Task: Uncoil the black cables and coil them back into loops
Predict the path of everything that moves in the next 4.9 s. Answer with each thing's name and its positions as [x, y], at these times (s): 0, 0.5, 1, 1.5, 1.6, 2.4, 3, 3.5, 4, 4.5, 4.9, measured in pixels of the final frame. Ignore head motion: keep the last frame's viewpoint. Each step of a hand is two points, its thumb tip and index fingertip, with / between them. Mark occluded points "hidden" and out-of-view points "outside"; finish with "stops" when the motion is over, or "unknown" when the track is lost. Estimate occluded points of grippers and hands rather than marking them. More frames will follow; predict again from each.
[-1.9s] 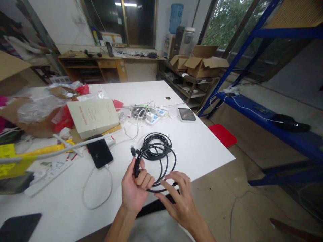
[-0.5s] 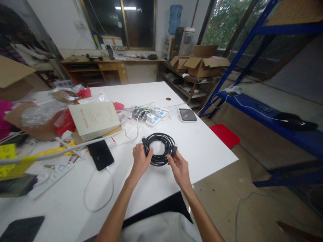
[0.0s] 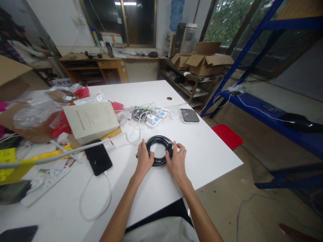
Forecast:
black cable: [159, 150] [159, 150] [158, 150] [161, 153] [164, 152] [180, 145] [180, 145] [180, 145] [180, 145] [180, 145] [183, 141]
left hand: [151, 152]/[144, 139] [152, 148]/[147, 139] [153, 144]/[152, 140] [156, 144]/[157, 139] [157, 143]/[158, 139] [109, 149]/[87, 143] [109, 149]/[88, 143] [113, 159]/[101, 151] [113, 161]/[102, 152] [119, 168]/[112, 160] [133, 170]/[129, 160]
right hand: [168, 151]/[173, 141] [168, 148]/[172, 139] [164, 146]/[168, 142] [170, 146]/[169, 143] [172, 146]/[172, 142] [199, 153]/[203, 149] [200, 156]/[202, 153] [201, 156]/[201, 154] [201, 156]/[201, 154] [177, 162]/[182, 151] [175, 154]/[177, 146]

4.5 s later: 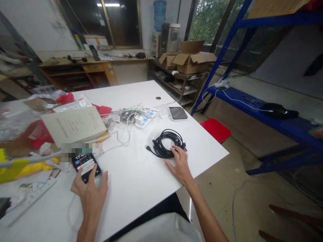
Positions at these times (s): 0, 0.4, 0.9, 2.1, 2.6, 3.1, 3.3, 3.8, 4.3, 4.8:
black cable: [168, 143] [172, 139] [177, 135] [203, 107] [196, 104] [158, 166] [154, 168] [156, 173] [133, 181] [135, 176]
left hand: [108, 173]/[99, 165] [122, 173]/[118, 164] [120, 169]/[117, 161] [117, 172]/[116, 164] [138, 178]/[137, 163] [111, 184]/[121, 178] [95, 187]/[107, 182] [89, 187]/[101, 182] [108, 176]/[126, 174] [116, 171]/[123, 175]
right hand: [167, 160]/[170, 149] [165, 152]/[166, 144] [169, 147]/[171, 139] [218, 109]/[211, 116] [247, 104]/[228, 115] [197, 159]/[190, 158] [219, 161]/[211, 160] [232, 164]/[222, 162] [154, 185]/[148, 187] [134, 204]/[134, 196]

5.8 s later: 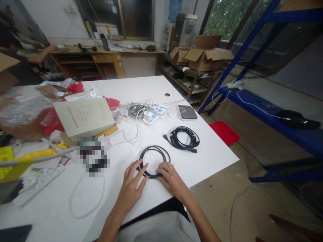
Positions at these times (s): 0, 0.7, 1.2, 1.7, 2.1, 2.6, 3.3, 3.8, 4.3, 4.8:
black cable: [184, 138] [184, 136] [187, 134] [222, 133] [178, 157] [169, 167] [168, 178] [157, 186] [144, 191] [148, 183]
left hand: [145, 177]/[148, 164] [147, 171]/[148, 164] [147, 171]/[148, 163] [147, 171]/[147, 164] [157, 184]/[160, 172] [152, 199]/[158, 196] [86, 194]/[101, 187] [124, 179]/[138, 176] [128, 179]/[138, 172] [132, 175]/[135, 183]
right hand: [158, 178]/[155, 172] [180, 145]/[179, 142] [190, 142]/[190, 143] [245, 137]/[232, 143] [203, 155]/[196, 162] [188, 167]/[178, 168] [251, 175]/[234, 167] [189, 182]/[175, 182] [152, 222]/[140, 214] [147, 211]/[148, 202]

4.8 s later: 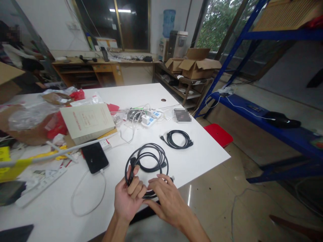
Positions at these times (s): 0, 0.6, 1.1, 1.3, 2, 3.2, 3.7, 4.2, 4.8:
black cable: [146, 173] [149, 154] [150, 158] [151, 157] stops
black cable: [178, 139] [178, 139] [178, 139] [178, 139] [178, 139] [186, 138] [193, 144] [164, 171] [151, 184]
left hand: [132, 169]/[135, 175] [141, 157]/[138, 159] [140, 158]/[133, 148] [141, 157]/[138, 151] [140, 156]/[138, 152] [105, 147]/[85, 143] [103, 147]/[86, 147] [99, 149]/[83, 147] [133, 183]/[138, 178]
right hand: [146, 200]/[146, 192] [156, 167]/[152, 168] [149, 177]/[153, 166] [152, 171]/[154, 167] [159, 162]/[160, 154] [196, 138]/[193, 140] [211, 143]/[203, 150] [180, 165]/[176, 175] [152, 194]/[145, 202]

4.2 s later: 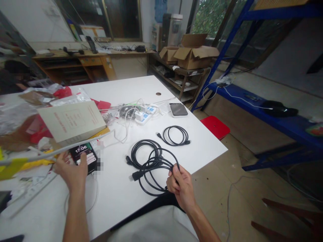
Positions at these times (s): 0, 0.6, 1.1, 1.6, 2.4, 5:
black cable: [157, 172] [144, 187] [148, 184] [153, 180] [119, 191] [148, 149]
left hand: [88, 152]/[70, 151] [124, 188]/[132, 180] [103, 194]/[106, 182] [83, 197]/[86, 186] [105, 189]/[115, 178] [84, 157]/[72, 156]
right hand: [174, 166]/[170, 175] [143, 199]/[137, 207] [190, 176]/[180, 172] [233, 168]/[223, 161] [127, 220]/[123, 214] [151, 167]/[153, 162]

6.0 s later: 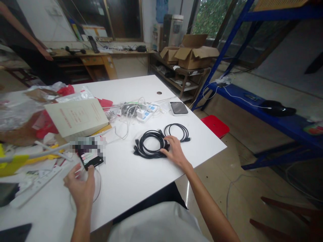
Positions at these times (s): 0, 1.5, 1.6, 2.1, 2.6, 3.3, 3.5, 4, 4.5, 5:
black cable: [176, 132] [165, 164] [156, 169] [145, 172] [154, 163] [145, 172] [131, 177] [132, 168] [149, 154] [153, 144]
right hand: [161, 150]/[164, 140] [169, 164]/[164, 171] [159, 171]/[154, 177] [173, 165]/[163, 163] [231, 153]/[217, 151] [186, 162]/[174, 160] [154, 181]/[144, 180] [140, 194]/[136, 191] [156, 172]/[146, 167] [153, 157]/[153, 152]

